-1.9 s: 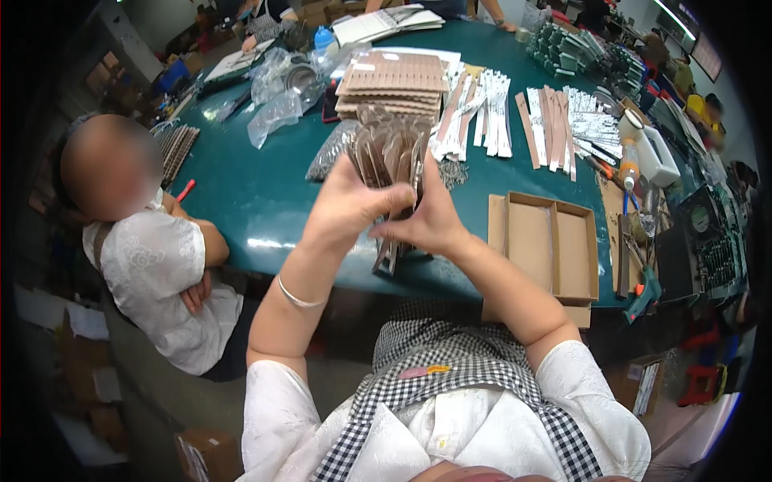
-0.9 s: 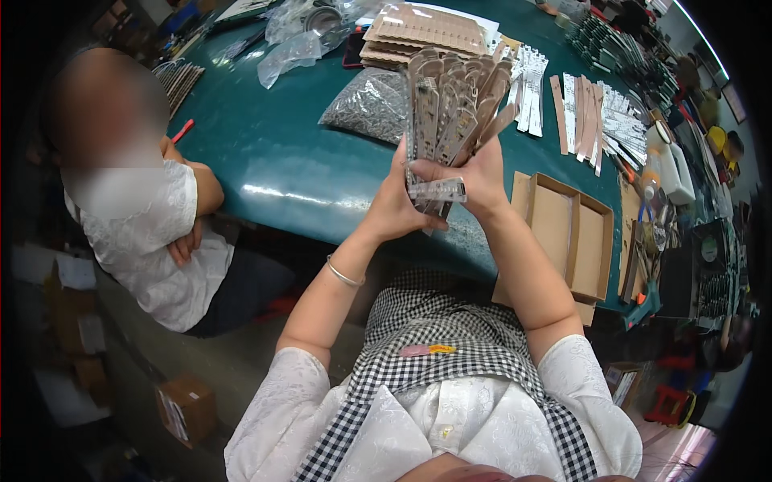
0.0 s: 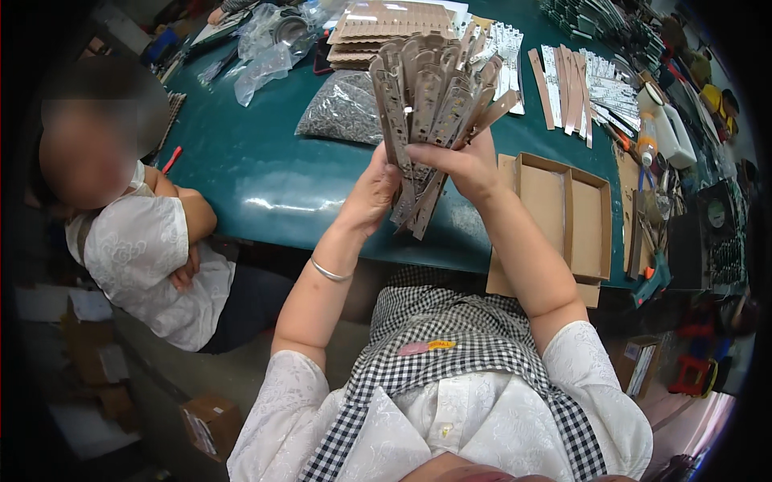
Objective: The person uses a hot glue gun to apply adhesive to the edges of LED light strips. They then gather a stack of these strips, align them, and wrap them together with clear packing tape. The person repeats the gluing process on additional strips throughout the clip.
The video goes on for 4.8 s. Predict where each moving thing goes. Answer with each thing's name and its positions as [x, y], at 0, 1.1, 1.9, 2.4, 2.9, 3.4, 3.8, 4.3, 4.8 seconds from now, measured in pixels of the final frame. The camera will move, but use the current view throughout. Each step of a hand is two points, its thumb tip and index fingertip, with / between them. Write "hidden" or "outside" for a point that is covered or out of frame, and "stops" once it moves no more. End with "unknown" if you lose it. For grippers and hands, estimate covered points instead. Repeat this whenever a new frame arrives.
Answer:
bundle of LED strips: [428, 123] [425, 123] [432, 139] [456, 137] [432, 150] [428, 134] [455, 123] [455, 134] [437, 113]
left hand: [395, 163]/[407, 133] [435, 208]/[421, 181] [450, 224]/[436, 182] [461, 222]/[450, 190] [446, 231]/[444, 206] [449, 228]/[440, 204] [445, 230]/[441, 215] [470, 255]/[462, 241] [471, 246]/[463, 227]
right hand: [410, 148]/[423, 96] [400, 192]/[423, 101] [430, 206]/[420, 160] [465, 196]/[450, 130] [420, 245]/[417, 181] [412, 217]/[418, 160] [432, 196]/[438, 149] [439, 214]/[451, 146] [435, 203]/[457, 121]

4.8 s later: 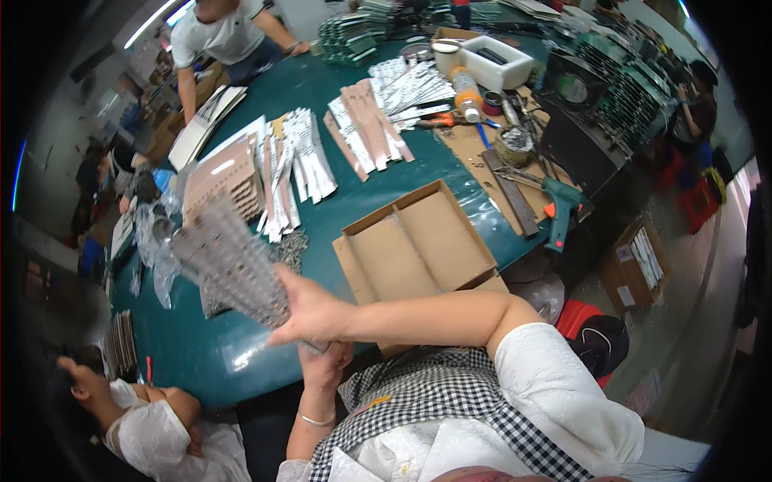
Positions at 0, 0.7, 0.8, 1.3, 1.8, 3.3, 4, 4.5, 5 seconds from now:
bundle of LED strips: [241, 275] [372, 207] [362, 206] [303, 229] [247, 277] [298, 270] [198, 255] [205, 250] [230, 231]
left hand: [343, 336]/[332, 325] [411, 334]/[377, 287] [410, 334]/[381, 287] [260, 335]/[295, 304] [236, 352]/[262, 319] [374, 360]/[369, 359] [271, 278]/[265, 281] [273, 277]/[267, 280] [302, 283]/[296, 283]
right hand: [269, 342]/[253, 272] [363, 334]/[345, 309] [359, 328]/[344, 301] [291, 319]/[289, 290] [250, 369]/[247, 349] [320, 373]/[310, 353] [325, 105]/[320, 70] [290, 132]/[284, 116] [245, 299]/[244, 271]

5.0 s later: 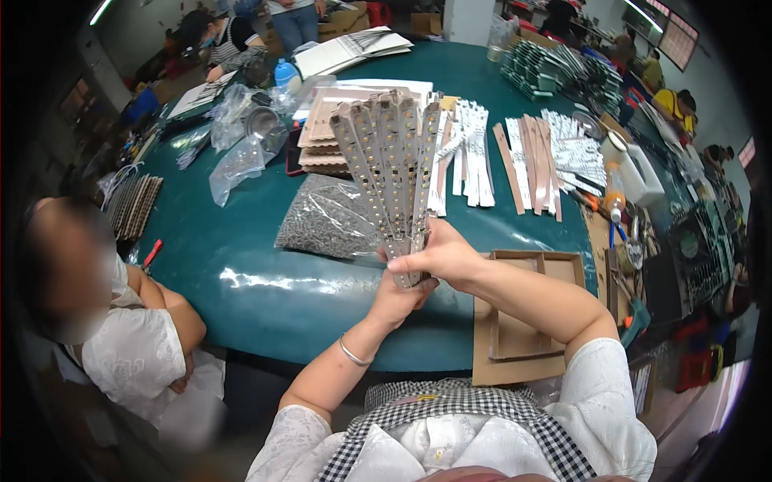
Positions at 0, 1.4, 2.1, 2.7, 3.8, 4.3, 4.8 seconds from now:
bundle of LED strips: [396, 181] [337, 177] [343, 184] [353, 182] [364, 281] [369, 293] [373, 291]
roll of clear tape: [495, 53] [495, 53] [495, 53] [536, 133] [437, 346] [426, 349] [427, 351]
left hand: [434, 277]/[428, 274] [414, 269]/[407, 260] [413, 271]/[405, 261] [418, 273]/[409, 263] [430, 374]/[421, 363] [425, 374]/[418, 369] [422, 376]/[416, 375]
right hand: [391, 269]/[386, 232] [521, 136]/[521, 134] [511, 89]/[523, 98] [553, 108]/[521, 121] [450, 369]/[449, 341] [445, 360]/[454, 356] [447, 350]/[446, 346]

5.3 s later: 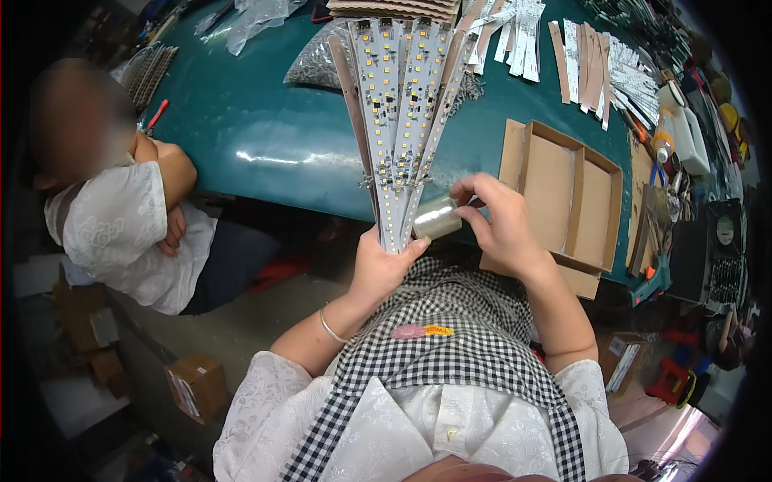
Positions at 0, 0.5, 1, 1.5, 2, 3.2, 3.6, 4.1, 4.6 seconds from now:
bundle of LED strips: [399, 127] [405, 130] [415, 128] [476, 160] [492, 182] [466, 164] [468, 148] [475, 126] [504, 156]
roll of clear tape: [437, 218] [437, 219] [432, 219] [409, 243] [424, 249] [431, 239] [438, 245] [489, 230] [500, 270]
left hand: [424, 239]/[416, 237] [425, 242]/[416, 245] [425, 238]/[416, 228] [392, 220]/[382, 199] [385, 208]/[395, 176] [405, 222]/[406, 188] [408, 228]/[404, 184] [439, 249]/[428, 211] [458, 298]/[462, 280]
right hand: [459, 209]/[464, 197] [462, 215]/[461, 204] [460, 221]/[457, 211] [423, 224]/[419, 211] [419, 181]/[423, 171] [417, 251]/[439, 207] [415, 256]/[435, 209] [444, 241]/[471, 193] [480, 278]/[453, 194]

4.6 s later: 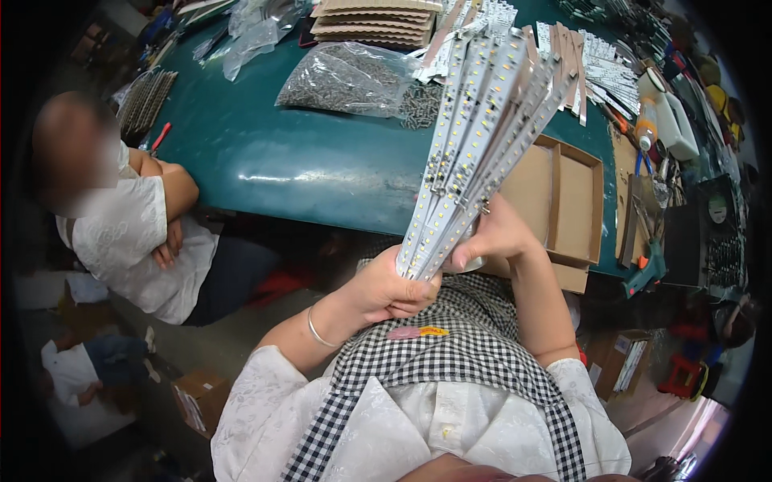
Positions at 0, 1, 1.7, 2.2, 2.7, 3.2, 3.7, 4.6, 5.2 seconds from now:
bundle of LED strips: [470, 157] [474, 150] [445, 133] [476, 162] [518, 279] [535, 296] [582, 175] [448, 78] [455, 111]
roll of clear tape: [467, 259] [459, 248] [439, 243] [440, 242] [442, 242] [470, 218] [442, 214] [452, 197] [448, 203]
left hand: [433, 291]/[440, 276] [447, 280]/[422, 224] [412, 225]/[420, 222] [408, 256]/[425, 271] [407, 313]/[426, 294] [411, 290]/[430, 273] [429, 216]/[451, 181] [409, 217]/[418, 186] [409, 202]/[409, 179]
right hand: [454, 271]/[429, 198] [431, 237]/[424, 201] [412, 221]/[410, 197] [432, 243]/[435, 191] [474, 245]/[414, 211] [477, 253]/[442, 202] [471, 242]/[415, 187] [430, 229]/[451, 156] [422, 218]/[428, 192]

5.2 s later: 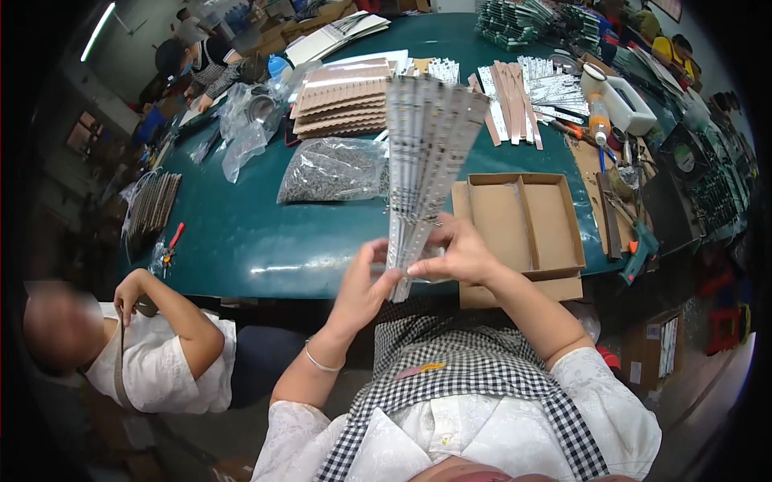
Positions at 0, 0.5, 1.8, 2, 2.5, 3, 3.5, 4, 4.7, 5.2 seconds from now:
bundle of LED strips: [419, 181] [386, 191] [380, 236] [401, 268] [372, 274] [377, 260] [413, 300] [450, 306] [457, 270] [449, 262]
roll of clear tape: [432, 258] [436, 269] [436, 245] [459, 266] [443, 285] [443, 273] [456, 244] [445, 247] [443, 230] hidden
left hand: [399, 265]/[397, 246] [425, 260]/[404, 234] [390, 310]/[395, 277] [382, 324]/[426, 288] [348, 281]/[398, 230] [376, 269]/[396, 230] [403, 349]/[420, 260] [440, 349]/[452, 273] [454, 319]/[458, 241] [446, 305]/[445, 236]
right hand: [413, 275]/[414, 253] [422, 278]/[421, 260] [430, 216]/[435, 222] [440, 232]/[448, 239] [419, 259]/[428, 262] [436, 252]/[453, 243] [441, 213]/[461, 214] [443, 211]/[449, 219] [442, 205]/[453, 205] [469, 221]/[456, 205]

